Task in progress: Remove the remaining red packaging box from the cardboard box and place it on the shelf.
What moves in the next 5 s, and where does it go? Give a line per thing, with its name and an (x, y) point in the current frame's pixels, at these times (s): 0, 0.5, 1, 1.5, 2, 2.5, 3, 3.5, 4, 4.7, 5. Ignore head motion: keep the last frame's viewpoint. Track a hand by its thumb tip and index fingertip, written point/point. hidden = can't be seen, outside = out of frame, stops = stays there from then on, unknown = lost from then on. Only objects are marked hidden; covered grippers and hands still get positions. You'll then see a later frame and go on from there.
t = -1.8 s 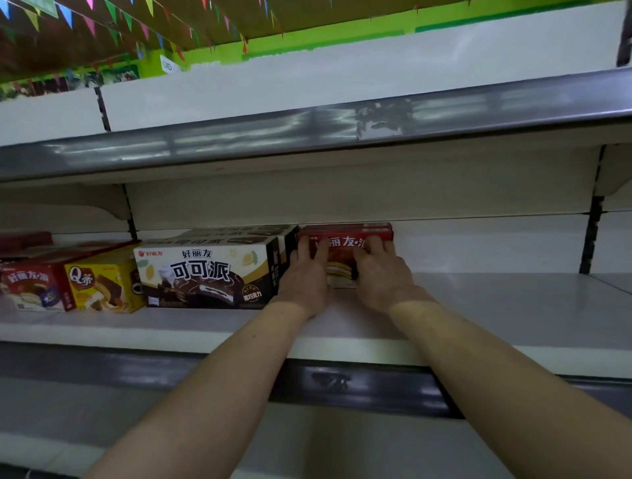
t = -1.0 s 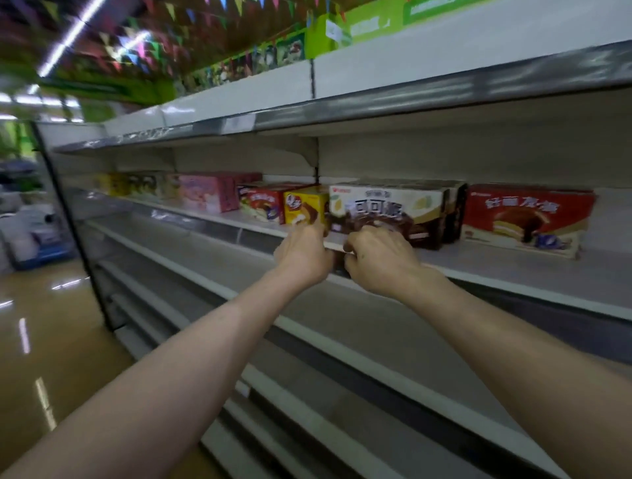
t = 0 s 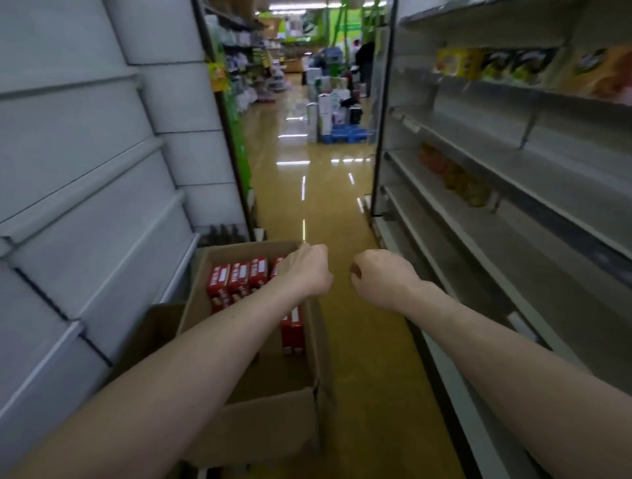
red Choco Pie box: hidden (245, 349) (245, 349) (245, 349) (263, 341) (266, 353) (279, 318) (343, 260) (458, 228) outside outside
red Choco Pie box: hidden (228, 349) (228, 349) (228, 349) (235, 338) (240, 344) (251, 309) (302, 241) (395, 207) (521, 274) (560, 315)
left hand: (330, 273)/(326, 260) (264, 272)/(260, 269) (242, 300)/(233, 297) (233, 326)/(222, 318) (237, 320)/(226, 310) (238, 328)/(228, 327) (249, 284)/(237, 282) (299, 209)/(288, 210) (415, 151)/(406, 159) (575, 169)/(596, 183) outside
right hand: (354, 272)/(358, 279) (289, 261)/(293, 267) (269, 283)/(270, 285) (240, 327)/(234, 317) (241, 326)/(242, 314) (251, 323)/(259, 307) (261, 279)/(269, 279) (342, 216)/(353, 216) (477, 155)/(488, 156) outside outside

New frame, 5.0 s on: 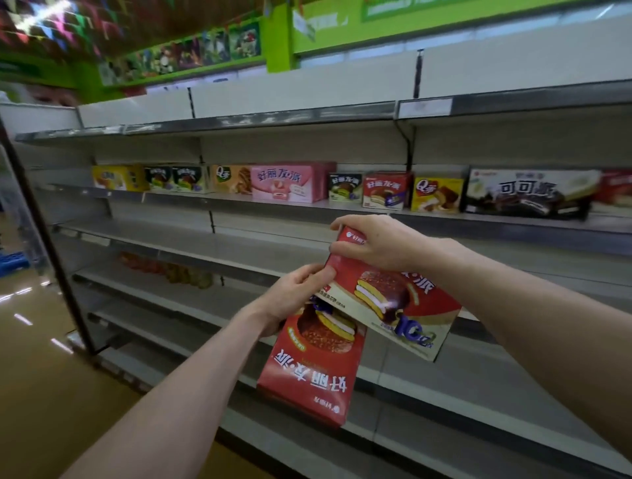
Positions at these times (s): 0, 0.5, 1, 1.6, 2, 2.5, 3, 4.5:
red Choco Pie box: (393, 294) (478, 273) (566, 241) outside outside outside (604, 203) hidden
red Choco Pie box: (316, 356) (450, 343) (607, 334) outside outside outside outside outside
left hand: (335, 273)/(335, 272) (456, 270)/(434, 267) (603, 250)/(539, 256) outside outside outside outside outside
right hand: (326, 244)/(329, 227) (487, 241)/(486, 208) outside outside outside outside outside outside

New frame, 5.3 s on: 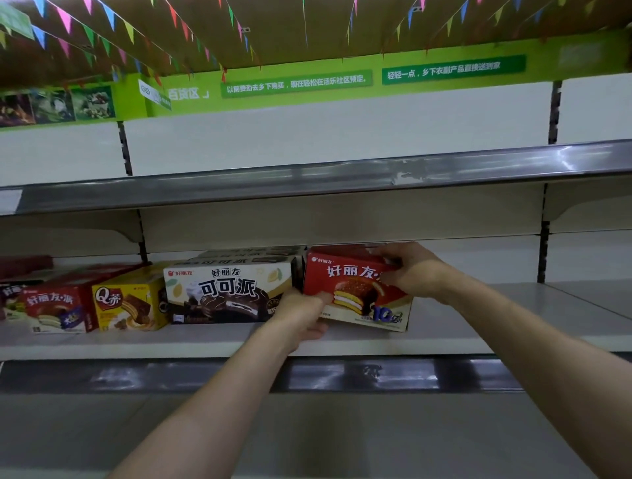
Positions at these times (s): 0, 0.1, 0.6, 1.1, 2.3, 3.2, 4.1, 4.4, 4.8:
left hand: (334, 291)/(316, 291) (338, 292)/(308, 292) (332, 292)/(327, 251) (314, 273)/(316, 244) (209, 314)/(203, 293) unknown
right hand: (379, 276)/(369, 252) (381, 270)/(370, 249) (397, 273)/(389, 254) (377, 280)/(386, 251) (238, 324)/(233, 307) unknown

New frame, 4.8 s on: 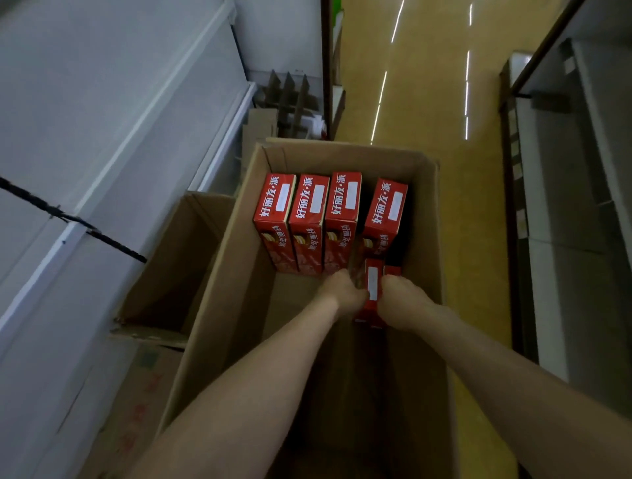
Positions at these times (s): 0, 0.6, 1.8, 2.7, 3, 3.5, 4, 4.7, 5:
red Choco Pie box: (392, 276) (369, 280) (419, 293) hidden hidden hidden hidden hidden hidden
red Choco Pie box: (371, 289) (349, 283) (350, 267) hidden hidden hidden hidden hidden hidden
left hand: (371, 290)/(361, 283) (361, 287)/(353, 282) (365, 261)/(347, 248) unknown
right hand: (372, 307)/(375, 286) (354, 293)/(360, 273) (422, 270)/(447, 247) unknown

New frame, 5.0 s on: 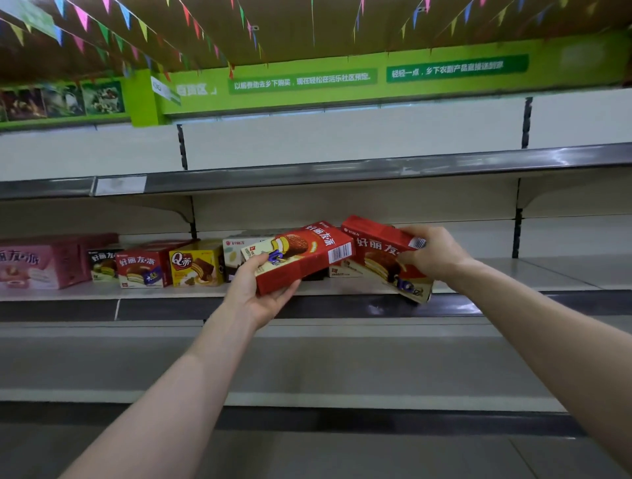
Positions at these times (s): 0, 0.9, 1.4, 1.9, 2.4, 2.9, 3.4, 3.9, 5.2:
red Choco Pie box: (388, 260) (373, 260) (373, 259) (383, 265) (383, 265) (383, 265) (383, 265) (383, 265) hidden
red Choco Pie box: (297, 256) (329, 236) (325, 243) (340, 242) (376, 247) (384, 246) (390, 240) (413, 247) (361, 270)
left hand: (277, 251)/(276, 262) (316, 225)/(322, 230) (323, 230)/(325, 235) (333, 232)/(331, 232) (370, 229)/(369, 236) (370, 221)/(379, 227) (392, 211)/(398, 218) (410, 247)/(417, 256) (336, 235)/(325, 220)
right hand: (395, 257)/(394, 228) (378, 253)/(372, 237) (376, 251)/(380, 231) (404, 216)/(401, 218) (419, 219)/(420, 233) (429, 221)/(428, 231) (414, 224)/(420, 204) (437, 227)/(435, 227) (385, 252)/(374, 230)

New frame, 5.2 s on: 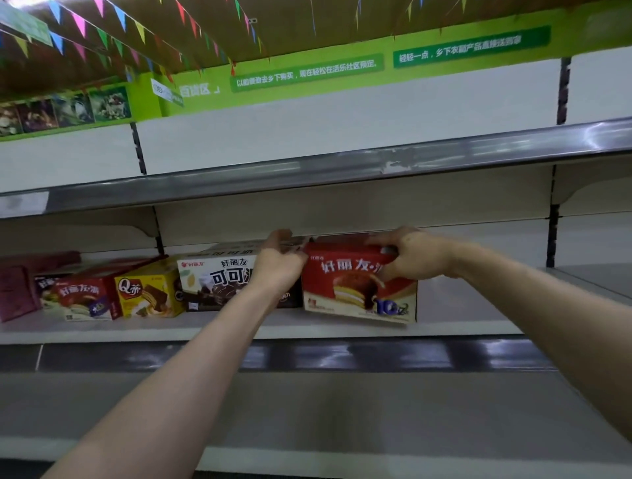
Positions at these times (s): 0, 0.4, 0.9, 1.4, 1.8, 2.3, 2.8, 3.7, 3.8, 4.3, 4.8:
red Choco Pie box: (359, 281) (361, 283) (362, 282) (355, 276) (352, 275) (345, 270) (345, 270) hidden hidden hidden hidden
left hand: (309, 253)/(297, 234) (336, 281)/(328, 249) (360, 299)/(361, 236) (379, 288)/(373, 239) (373, 286)/(365, 245) (283, 324)/(274, 282) outside unknown
right hand: (372, 277)/(359, 245) (380, 275)/(376, 236) (394, 294)/(382, 237) (403, 287)/(394, 240) (405, 292)/(393, 257) (320, 327)/(305, 299) outside unknown

